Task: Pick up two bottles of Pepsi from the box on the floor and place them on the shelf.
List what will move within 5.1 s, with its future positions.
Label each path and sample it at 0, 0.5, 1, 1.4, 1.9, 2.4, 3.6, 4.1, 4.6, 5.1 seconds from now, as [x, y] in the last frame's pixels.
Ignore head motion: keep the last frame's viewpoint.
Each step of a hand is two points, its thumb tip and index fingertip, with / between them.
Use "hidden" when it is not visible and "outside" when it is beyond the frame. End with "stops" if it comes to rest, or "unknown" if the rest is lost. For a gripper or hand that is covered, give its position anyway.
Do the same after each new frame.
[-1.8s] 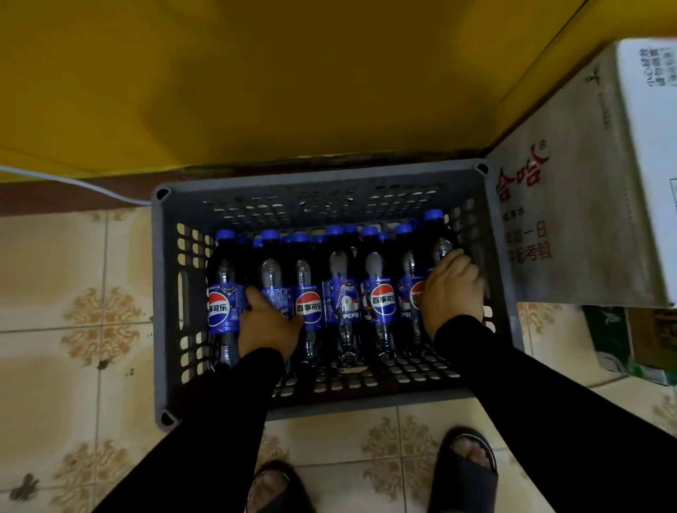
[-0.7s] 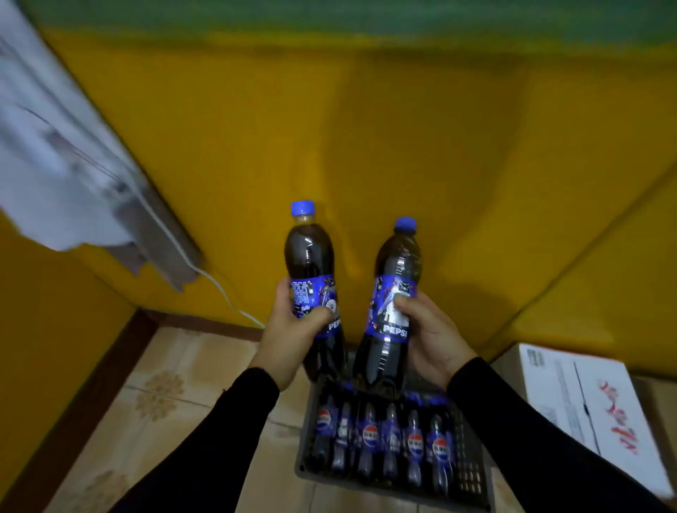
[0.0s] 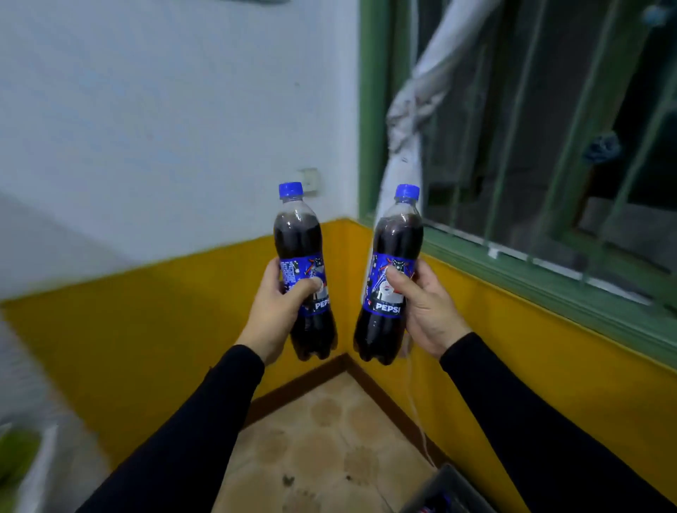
Pepsi bottle with blue cap: [304, 275] outside hidden outside outside outside outside outside outside hidden
Pepsi bottle with blue cap: [389, 277] outside outside outside outside outside outside outside outside hidden
left hand: [317, 283]/[307, 259] outside outside outside outside outside outside outside outside [16, 269]/[63, 263]
right hand: [386, 275]/[385, 252] outside outside outside outside outside outside outside outside [74, 321]/[131, 309]

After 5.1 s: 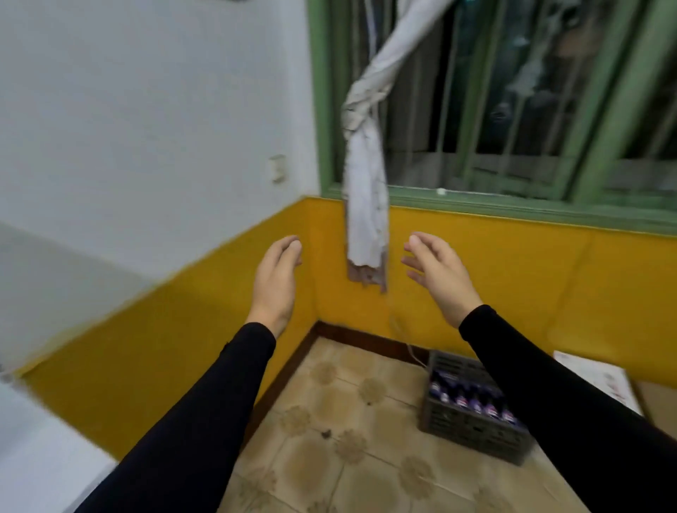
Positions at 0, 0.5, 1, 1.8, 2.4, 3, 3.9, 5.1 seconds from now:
Pepsi bottle with blue cap: hidden [461, 396] [461, 396] [461, 396] [457, 401] [460, 357] [451, 195] outside
Pepsi bottle with blue cap: hidden [505, 411] [505, 411] [505, 411] [503, 415] [496, 362] [501, 188] [378, 356]
left hand: [293, 243]/[298, 237] [516, 243]/[508, 240] [530, 257]/[518, 259] [474, 351]/[465, 353] [464, 405]/[449, 396] [467, 363]/[455, 352] [454, 204]/[439, 191] outside
right hand: [411, 239]/[410, 233] [645, 266]/[636, 263] [611, 270]/[606, 273] [512, 358]/[515, 365] [495, 411]/[506, 418] [491, 365]/[494, 363] [491, 199]/[491, 193] [379, 383]/[338, 347]

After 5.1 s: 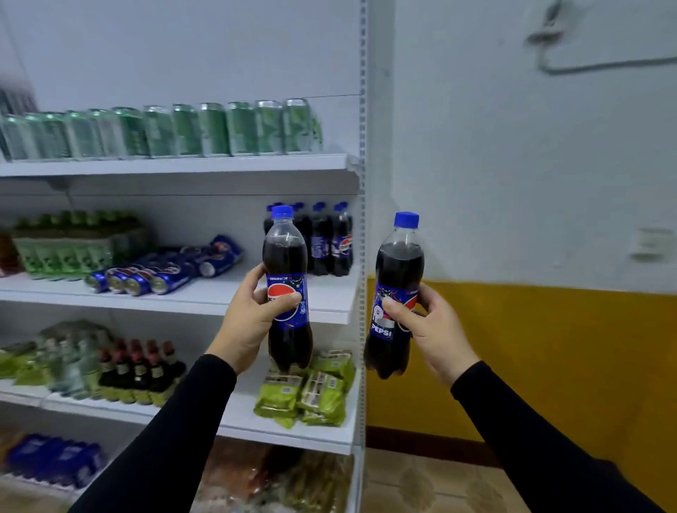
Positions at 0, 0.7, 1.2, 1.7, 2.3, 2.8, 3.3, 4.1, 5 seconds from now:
Pepsi bottle with blue cap: [287, 291] [237, 254] [256, 242] [263, 241] [263, 241] [268, 244] [268, 244] [252, 237] hidden
Pepsi bottle with blue cap: [395, 296] [294, 255] [288, 244] [289, 243] [291, 245] [291, 244] [293, 246] [282, 241] hidden
left hand: [298, 301]/[280, 264] [246, 262]/[236, 245] [268, 252]/[257, 237] [274, 250]/[265, 236] [275, 249]/[265, 236] [276, 263]/[270, 249] [273, 269]/[270, 252] [256, 204]/[257, 196] [564, 323]/[587, 323]
right hand: [385, 304]/[390, 284] [284, 257]/[299, 247] [281, 250]/[293, 240] [282, 247]/[296, 239] [282, 259]/[295, 249] [283, 260]/[295, 249] [283, 274]/[296, 263] [300, 231]/[309, 230] outside

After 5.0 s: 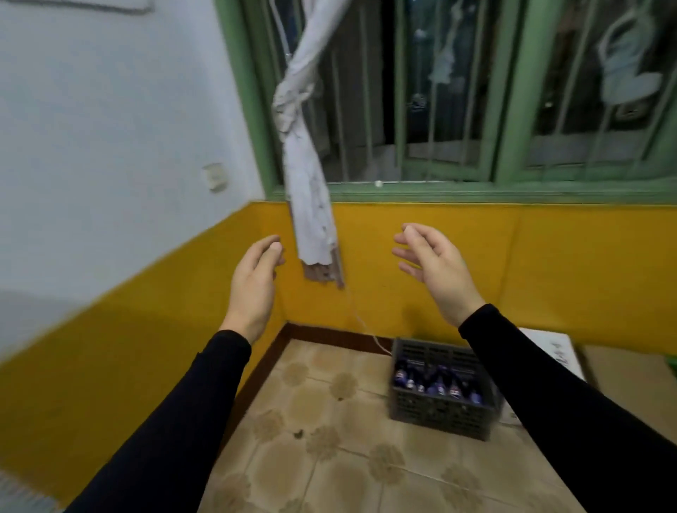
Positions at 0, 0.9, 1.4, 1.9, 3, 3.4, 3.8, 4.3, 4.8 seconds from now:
Pepsi bottle with blue cap: hidden [442, 378] [442, 378] [441, 386] [409, 281] [375, 198] [347, 162] [235, 205] outside
Pepsi bottle with blue cap: hidden [455, 384] [455, 384] [455, 389] [432, 277] [411, 192] [395, 155] [298, 180] [11, 333]
left hand: [276, 243]/[281, 234] [434, 235]/[433, 240] [439, 328]/[437, 333] [446, 387]/[436, 388] [415, 285]/[409, 282] [381, 203]/[374, 199] [353, 167]/[341, 165] [252, 207]/[215, 210] outside
right hand: [408, 231]/[402, 225] [479, 245]/[479, 251] [467, 331]/[470, 342] [448, 391]/[459, 392] [426, 288]/[430, 278] [405, 207]/[409, 193] [388, 170]/[386, 158] [297, 200]/[284, 180] [14, 384]/[2, 326]

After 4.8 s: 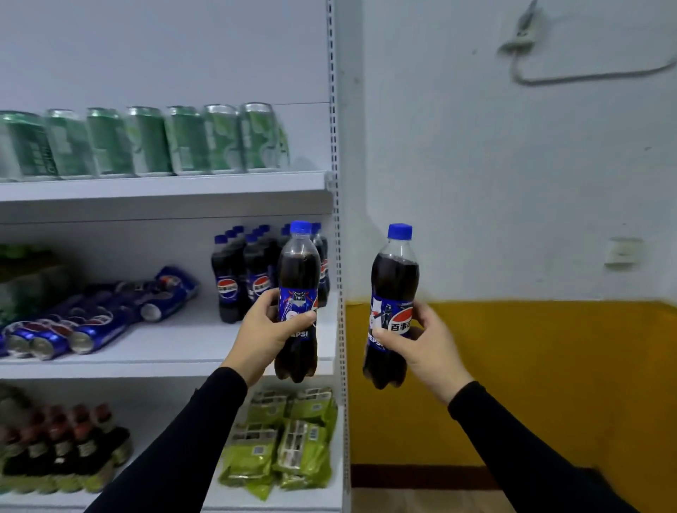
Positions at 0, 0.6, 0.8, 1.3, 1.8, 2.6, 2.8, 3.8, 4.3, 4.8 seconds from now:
Pepsi bottle with blue cap: [298, 303] [279, 280] [284, 276] [281, 276] [283, 277] [284, 271] [282, 270] hidden hidden hidden
Pepsi bottle with blue cap: [391, 307] [333, 279] [326, 281] [313, 280] [315, 282] [314, 276] [314, 275] hidden hidden hidden
left hand: [313, 317]/[299, 294] [294, 292]/[275, 275] [298, 289]/[282, 275] [295, 290]/[284, 280] [292, 304]/[278, 291] [293, 299]/[279, 288] [289, 296]/[278, 285] [490, 299]/[505, 297] outside outside
right hand: [375, 334]/[391, 299] [320, 296]/[335, 273] [313, 294]/[328, 272] [303, 294]/[317, 274] [305, 307]/[319, 289] [305, 299]/[315, 286] [303, 299]/[315, 288] [610, 354]/[623, 349] unknown

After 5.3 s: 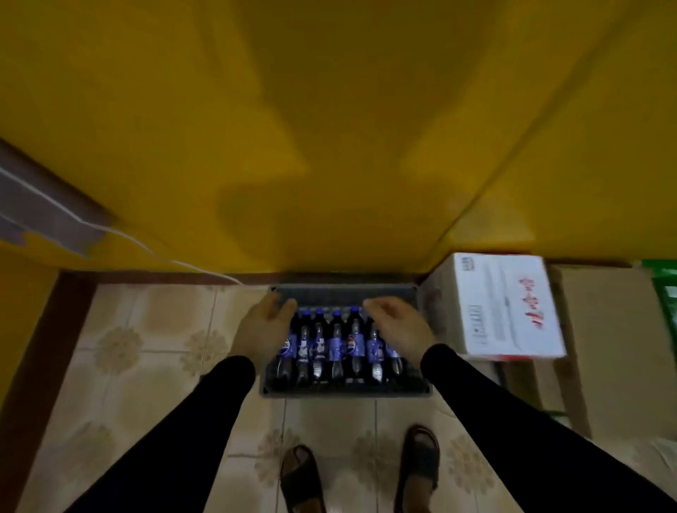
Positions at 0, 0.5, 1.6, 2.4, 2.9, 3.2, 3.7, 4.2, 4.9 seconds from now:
Pepsi bottle with blue cap: [287, 347] [289, 337] [310, 328] hidden hidden hidden hidden hidden hidden
Pepsi bottle with blue cap: [319, 346] [319, 343] [337, 328] hidden hidden hidden hidden hidden hidden
left hand: [295, 298]/[286, 290] [305, 348]/[282, 332] [313, 336]/[305, 314] outside unknown
right hand: [361, 299]/[365, 305] [310, 339]/[320, 336] [338, 314]/[330, 316] unknown

